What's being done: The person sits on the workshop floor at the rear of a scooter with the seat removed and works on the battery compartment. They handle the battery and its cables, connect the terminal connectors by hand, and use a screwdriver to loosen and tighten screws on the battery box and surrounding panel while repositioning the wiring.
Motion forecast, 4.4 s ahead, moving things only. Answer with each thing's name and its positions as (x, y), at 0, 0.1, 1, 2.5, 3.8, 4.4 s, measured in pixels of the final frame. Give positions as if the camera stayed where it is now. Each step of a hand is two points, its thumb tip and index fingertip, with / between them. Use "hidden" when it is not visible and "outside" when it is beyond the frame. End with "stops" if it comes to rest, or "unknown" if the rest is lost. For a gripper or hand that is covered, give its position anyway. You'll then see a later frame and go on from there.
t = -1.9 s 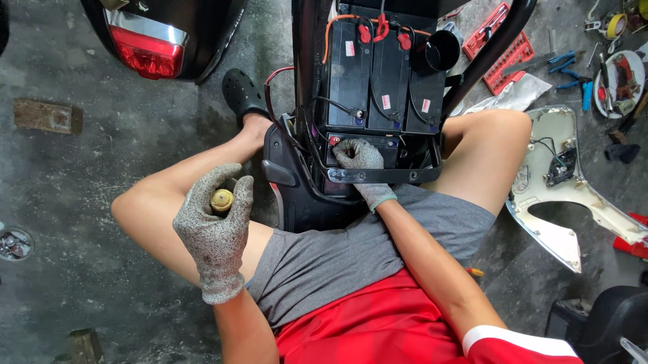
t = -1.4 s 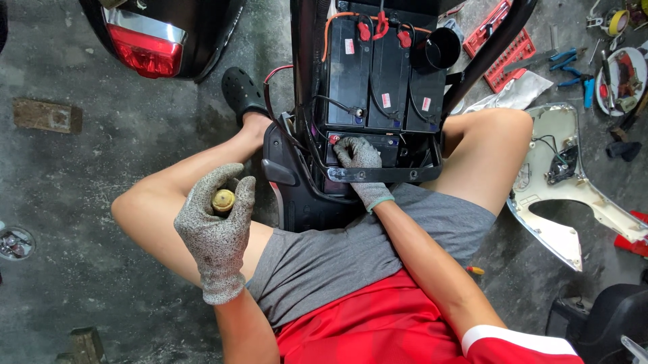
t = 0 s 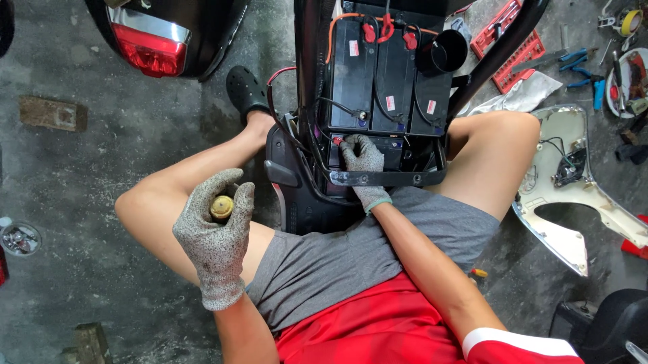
yellow and black screwdriver: (222, 207) (224, 209) (305, 195) (345, 169) (401, 138) (408, 147)
left hand: (250, 187)/(234, 176) (252, 187)/(236, 175) (289, 253)/(282, 198) (352, 163)/(332, 153) (397, 151)/(389, 129) (403, 166)/(400, 134)
right hand: (343, 143)/(349, 141) (342, 142)/(348, 141) (336, 143)/(342, 145) (338, 144)/(339, 143) (343, 145)/(343, 131) (337, 142)/(338, 130)

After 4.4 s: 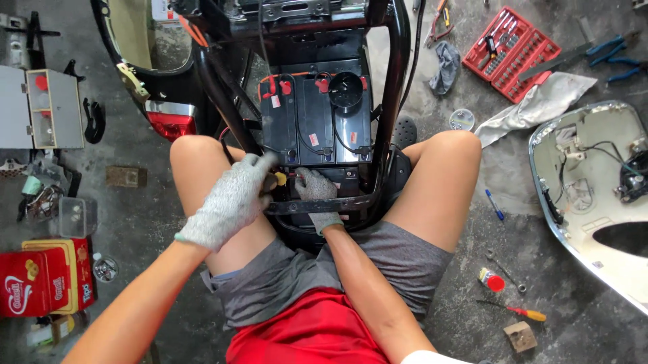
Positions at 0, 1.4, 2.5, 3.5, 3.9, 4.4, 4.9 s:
left hand: (273, 195)/(269, 170) (283, 189)/(274, 156) (280, 181)/(256, 172) (272, 189)/(269, 176) (280, 181)/(269, 172) (290, 182)/(262, 173) (285, 181)/(256, 178)

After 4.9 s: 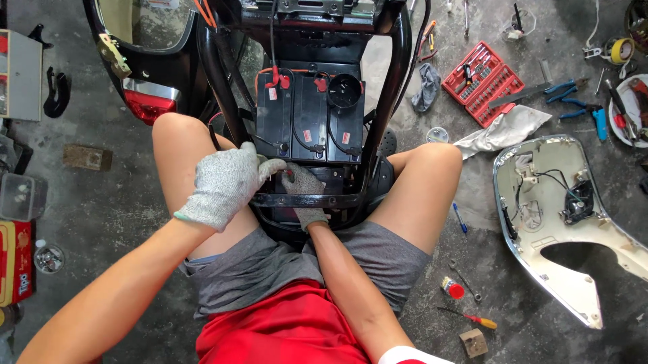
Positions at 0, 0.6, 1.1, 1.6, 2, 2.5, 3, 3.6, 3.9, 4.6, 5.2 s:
yellow and black screwdriver: (265, 165) (278, 175) (278, 174) (274, 172) (268, 170) (273, 173) (266, 167) (269, 165) (269, 165) (267, 166) (269, 161)
battery cable with red terminal connector: (289, 174) (290, 174) (290, 174) (290, 175) (291, 175) (290, 173) (286, 160) stops
left hand: (281, 170)/(251, 165) (274, 177)/(267, 165) (278, 177)/(268, 166) (274, 178)/(263, 163) (284, 172)/(259, 168) (287, 179)/(264, 173) (268, 175)/(261, 180) (273, 174)/(262, 176) (270, 173)/(260, 176) (267, 182)/(257, 174) (272, 168)/(260, 173)
right hand: (283, 176)/(288, 165) (282, 176)/(285, 166) (284, 177)/(286, 166) (284, 178)/(288, 168) (284, 178)/(287, 169) (284, 177)/(287, 168) (278, 184)/(291, 175) (270, 179)/(253, 184) stops

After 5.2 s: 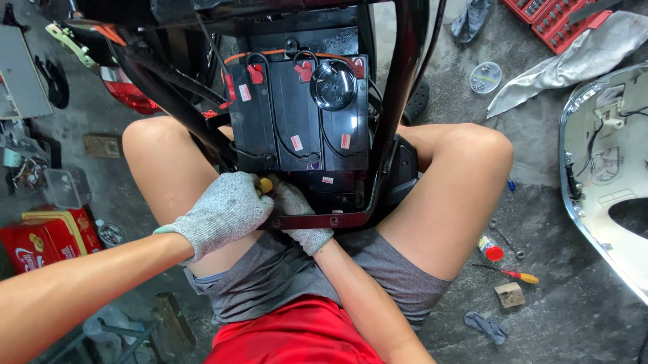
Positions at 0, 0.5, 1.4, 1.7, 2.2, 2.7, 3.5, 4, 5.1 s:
yellow and black screwdriver: (264, 185) (261, 189) (252, 199) (253, 198) (254, 196) (258, 197) (265, 194) (259, 200) (256, 204)
left hand: (268, 198)/(257, 198) (261, 212)/(255, 195) (251, 220)/(246, 196) (252, 218)/(245, 194) (256, 213)/(247, 195) (260, 214)/(249, 205) (250, 211)/(249, 198) (246, 223)/(251, 198) (264, 208)/(258, 201)
right hand: (277, 176)/(261, 180) (272, 177)/(260, 186) (266, 178)/(257, 189) (268, 176)/(256, 188) (269, 174)/(257, 181) (268, 179)/(255, 185) (273, 177)/(260, 186) (267, 184)/(257, 194) (255, 215)/(240, 195)

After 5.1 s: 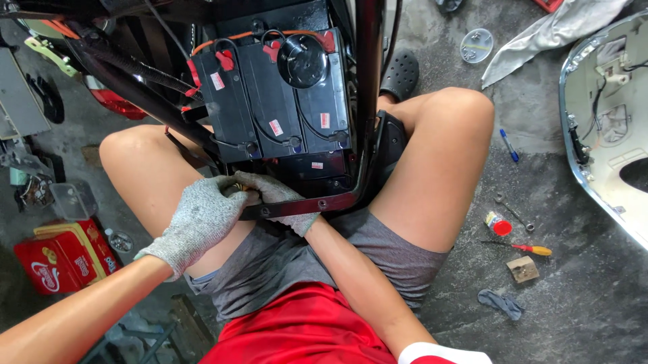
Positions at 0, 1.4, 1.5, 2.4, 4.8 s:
yellow and black screwdriver: (241, 187) (239, 182) (242, 179) (266, 280) hidden
left hand: (249, 191)/(244, 185) (243, 188)/(240, 184) (238, 188)/(235, 184) (250, 296)/(248, 274) unknown
right hand: (245, 202)/(228, 182) (244, 170)/(239, 189) (254, 178)/(253, 191) (305, 172)/(299, 140) (351, 189)/(349, 177)

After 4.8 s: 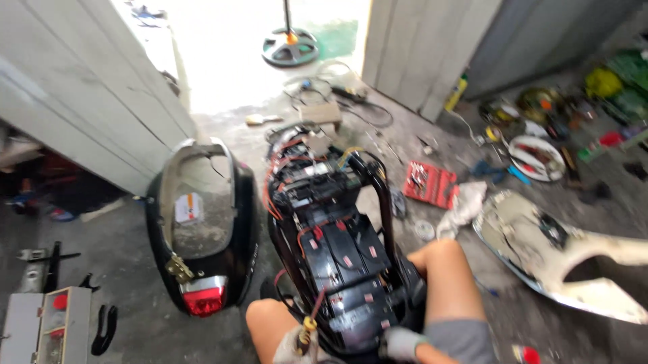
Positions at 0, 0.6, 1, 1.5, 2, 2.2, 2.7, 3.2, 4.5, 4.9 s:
yellow and black screwdriver: hidden (267, 315) (266, 312) (269, 310) (260, 308) (261, 305) stops
right hand: (377, 350)/(370, 343) (375, 313)/(376, 311) (385, 306)/(384, 288) (386, 298)/(385, 283) (386, 301)/(386, 287) (386, 300)/(385, 286) (386, 298)/(385, 285) (376, 290)/(377, 283) (328, 279)/(328, 275) (330, 278)/(330, 274)

